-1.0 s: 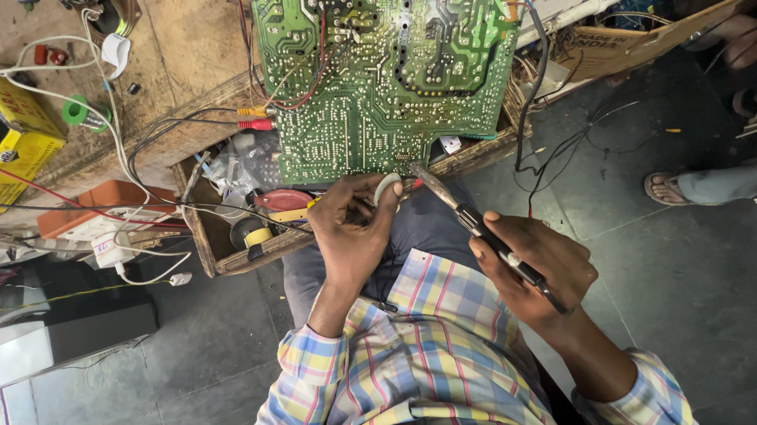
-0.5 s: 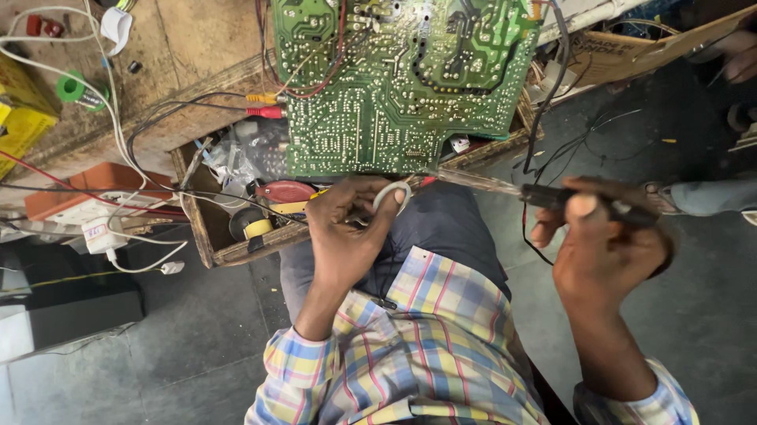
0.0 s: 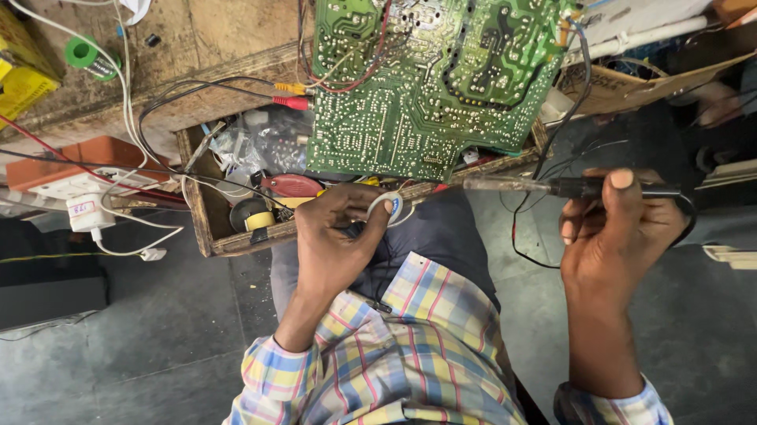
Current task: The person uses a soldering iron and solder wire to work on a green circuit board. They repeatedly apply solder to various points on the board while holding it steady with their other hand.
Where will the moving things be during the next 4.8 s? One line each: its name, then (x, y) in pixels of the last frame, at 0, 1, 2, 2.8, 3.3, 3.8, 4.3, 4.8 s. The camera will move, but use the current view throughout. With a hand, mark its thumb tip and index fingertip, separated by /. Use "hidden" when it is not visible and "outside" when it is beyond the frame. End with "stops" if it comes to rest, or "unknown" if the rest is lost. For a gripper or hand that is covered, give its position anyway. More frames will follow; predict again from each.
soldering iron with black handle: (565, 188) (492, 254) (508, 236) (500, 242) (494, 246) (476, 254) stops
small solder wire spool with blue label: (387, 208) (388, 199) (405, 190) (396, 183) (403, 194) (382, 196) stops
left hand: (387, 203)/(382, 192) (388, 193)/(381, 191) (402, 186)/(392, 185) (396, 190)/(390, 182) (387, 199)/(381, 198) (382, 192)/(376, 190) stops
right hand: (622, 173)/(593, 191) (487, 278)/(494, 266) (514, 267)/(516, 253) unknown

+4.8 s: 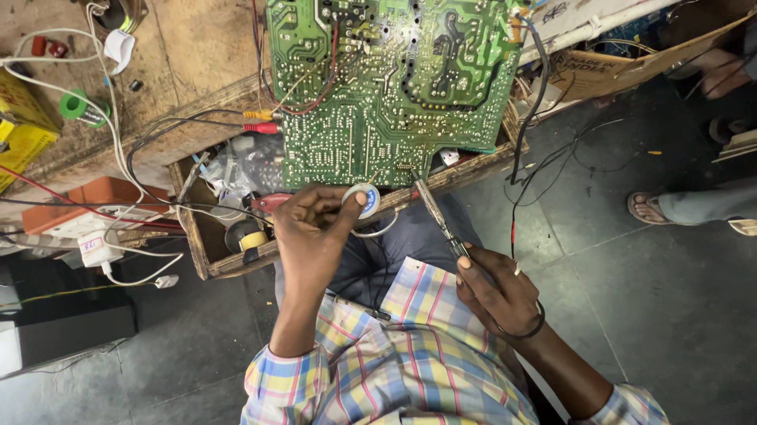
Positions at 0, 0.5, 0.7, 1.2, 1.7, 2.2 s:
soldering iron with black handle: (459, 249) (479, 243) (461, 251) (452, 248) (450, 248) (480, 246)
right hand: (461, 273)/(463, 259) (472, 271)/(483, 255) (462, 278)/(472, 261) (453, 273)/(458, 257) (454, 267)/(452, 255) (471, 270)/(483, 258)

